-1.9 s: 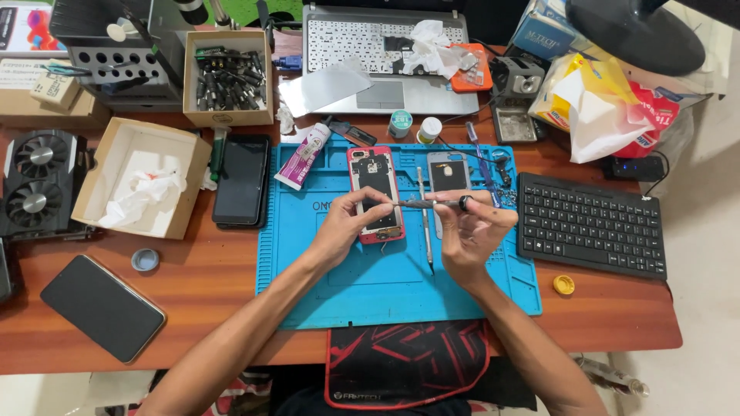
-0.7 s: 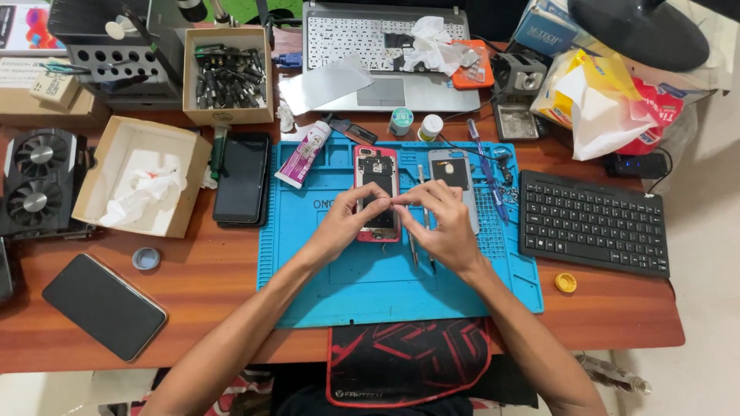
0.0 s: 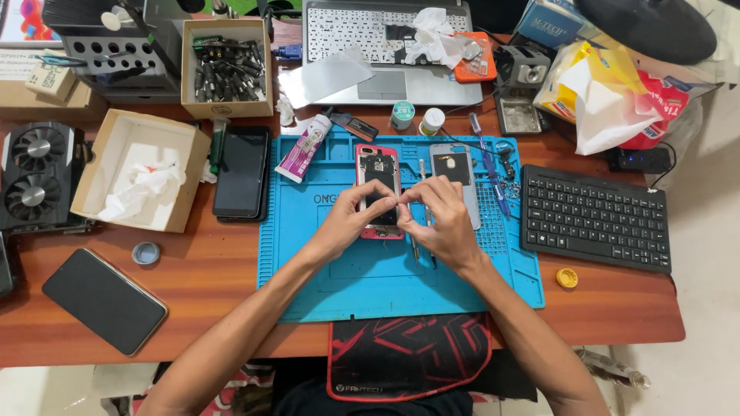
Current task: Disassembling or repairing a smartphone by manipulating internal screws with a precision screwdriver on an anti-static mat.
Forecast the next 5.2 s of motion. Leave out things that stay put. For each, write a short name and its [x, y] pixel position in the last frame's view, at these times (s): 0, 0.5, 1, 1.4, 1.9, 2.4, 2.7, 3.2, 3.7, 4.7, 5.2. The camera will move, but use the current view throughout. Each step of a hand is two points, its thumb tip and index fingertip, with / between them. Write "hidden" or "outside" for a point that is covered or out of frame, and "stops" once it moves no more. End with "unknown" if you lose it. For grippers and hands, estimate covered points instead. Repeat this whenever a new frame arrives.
red smartphone with open back: [378, 192] [376, 188] [360, 171] [333, 150] [339, 156] [332, 156] [335, 159] [336, 163] [366, 185] [385, 197] [381, 196]
silver precision screwdriver with black cap: [414, 239] [414, 239] [414, 239] [408, 226] [433, 189] [450, 186] [450, 191] [439, 187] [453, 168] [441, 180] [440, 182]
left hand: [399, 200]/[400, 204] [383, 192]/[397, 183] [365, 183]/[381, 165] [332, 163]/[347, 140] [338, 166]/[350, 132] [338, 164]/[331, 125] [331, 167]/[342, 136] [337, 172]/[355, 156] [381, 193]/[387, 183] [398, 208]/[399, 202] [395, 201]/[398, 199]
right hand: [404, 203]/[402, 202] [420, 186]/[416, 185] [426, 173]/[423, 175] [401, 217]/[403, 193] [445, 167]/[453, 141] [456, 166]/[459, 152] [456, 168]/[455, 146] [449, 167]/[454, 143] [469, 153]/[491, 128] [464, 163]/[492, 149] [465, 172]/[496, 160]

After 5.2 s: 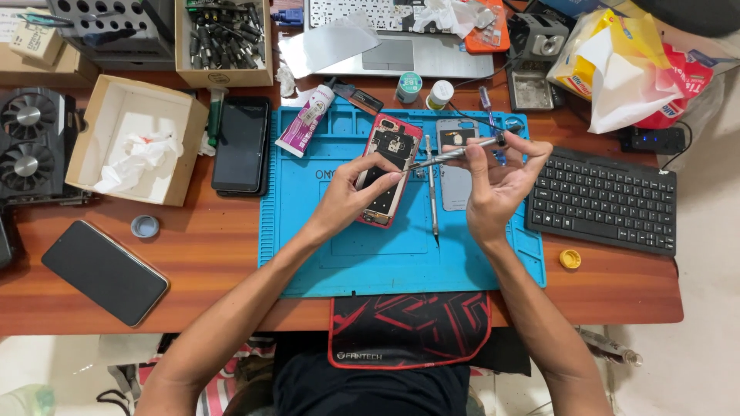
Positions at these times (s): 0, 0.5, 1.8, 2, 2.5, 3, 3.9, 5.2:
red smartphone with open back: [386, 171] [386, 169] [372, 148] [374, 149] [373, 151] [370, 149] [381, 160] [385, 165]
silver precision screwdriver with black cap: [456, 154] [454, 157] [425, 186] [413, 186] [416, 188] [406, 188] [479, 132] [446, 149]
left hand: [401, 177]/[404, 175] [403, 178]/[404, 177] [373, 160]/[356, 125] [377, 163]/[358, 127] [379, 166]/[356, 127] [379, 166]/[353, 126] [379, 160]/[359, 106] [410, 183]/[407, 176]
right hand: [475, 148]/[509, 135] [474, 151]/[506, 141] [432, 188]/[467, 180] [418, 189]/[443, 182] [404, 203]/[446, 188] [414, 187]/[432, 185] [493, 118]/[510, 99] [475, 130]/[495, 119]

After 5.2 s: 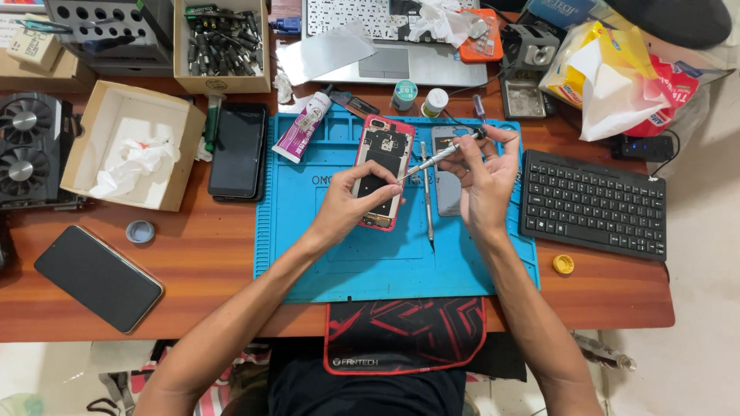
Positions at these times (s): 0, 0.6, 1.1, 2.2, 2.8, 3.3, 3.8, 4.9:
red smartphone with open back: [380, 172] [379, 171] [379, 170] [363, 165] [360, 163] [355, 163] [355, 163] [374, 172]
silver precision screwdriver with black cap: [441, 156] [443, 155] [453, 166] [415, 196] [405, 200] [406, 205] [398, 206] [439, 168]
left hand: [405, 190]/[402, 182] [397, 181]/[399, 176] [394, 177]/[396, 176] [363, 151]/[371, 161] [358, 151]/[365, 158] [363, 152]/[368, 155] [363, 151]/[367, 155] [398, 182]/[393, 175]
right hand: [468, 138]/[488, 128] [471, 136]/[491, 128] [481, 159]/[512, 150] [425, 194]/[441, 181] [409, 199]/[422, 193] [403, 204]/[426, 203] [389, 216]/[408, 208] [457, 169]/[490, 156]

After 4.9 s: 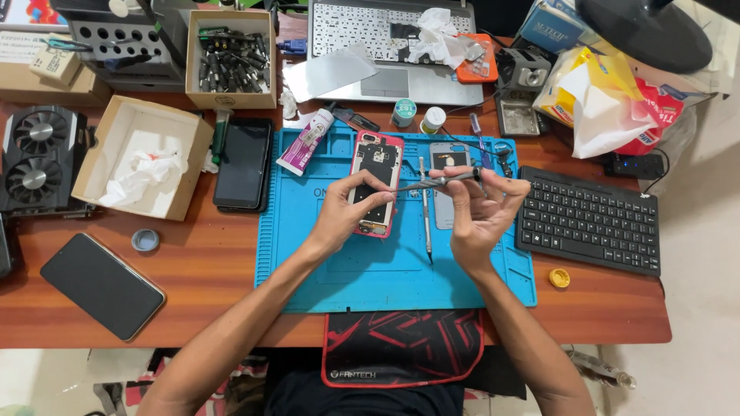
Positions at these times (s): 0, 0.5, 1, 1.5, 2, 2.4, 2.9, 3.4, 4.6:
red smartphone with open back: [375, 185] [376, 184] [396, 203] [397, 206] [390, 213] [365, 173] [320, 153] [295, 142] [309, 150]
silver precision screwdriver with black cap: [437, 181] [437, 182] [458, 174] [456, 176] [441, 172] [413, 122] [396, 210] [397, 202] [461, 172]
left hand: [397, 195]/[393, 188] [397, 196]/[392, 190] [397, 209]/[390, 156] [400, 209]/[400, 168] [395, 214]/[390, 178] [368, 181]/[357, 139] [325, 154]/[310, 118] [298, 142]/[276, 108] [312, 151]/[292, 115]
right hand: [454, 183]/[485, 170] [452, 184]/[482, 173] [469, 178]/[494, 179] [464, 180]/[491, 180] [452, 171]/[465, 171] [415, 125]/[438, 108] [372, 218]/[394, 213] [380, 213]/[391, 219] [440, 180]/[447, 182]

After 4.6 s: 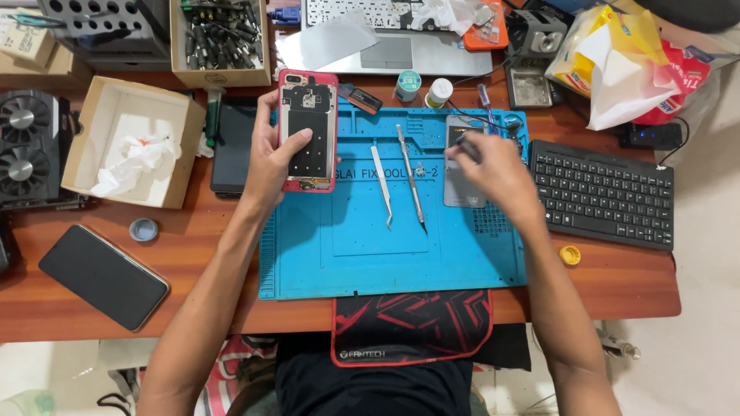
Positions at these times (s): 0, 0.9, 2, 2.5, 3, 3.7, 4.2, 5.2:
red smartphone with open back: [308, 131] [320, 138] [364, 156] [372, 164] [384, 174] [380, 172] [379, 172] [372, 169]
silver precision screwdriver with black cap: [469, 149] [526, 144] [483, 134] [483, 138] [447, 154] [443, 155] [439, 165] [400, 208]
gray phone back cover: [465, 162] [509, 145] [458, 171] stops
left hand: [311, 132]/[288, 92] [323, 140]/[303, 102] [363, 157]/[346, 115] [379, 167]/[380, 135] [398, 182]/[400, 172] [395, 176]/[396, 171] [393, 176]/[393, 173] [357, 156]/[348, 115]
right hand: [447, 158]/[455, 160] [490, 156]/[536, 126] [483, 128]/[484, 115] [483, 128]/[487, 118] [455, 145]/[457, 143] [453, 147]/[456, 148] [440, 161]/[451, 160] [392, 213]/[415, 205]

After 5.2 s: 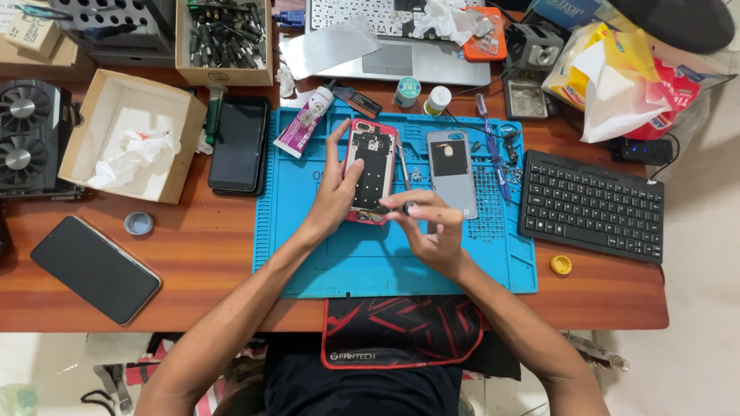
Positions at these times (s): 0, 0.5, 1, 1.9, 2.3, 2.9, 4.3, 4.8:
red smartphone with open back: [370, 172] [365, 168] [364, 168] [362, 168] [362, 167] [368, 170] [388, 184] [386, 183]
silver precision screwdriver with black cap: [395, 210] [393, 212] [397, 209] [389, 218] [387, 209] [453, 168] [446, 162] [451, 170]
left hand: [355, 159]/[348, 117] [351, 156]/[342, 113] [351, 155]/[345, 111] [350, 158]/[347, 119] [351, 157]/[348, 117] [358, 161]/[376, 138] [406, 199]/[407, 189] [403, 194]/[403, 187]
right hand: [388, 215]/[410, 208] [385, 219]/[411, 218] [385, 222]/[407, 210] [372, 224]/[396, 222] [381, 214]/[394, 212] [452, 163]/[472, 148] [463, 146]/[487, 134] [464, 164]/[497, 151]

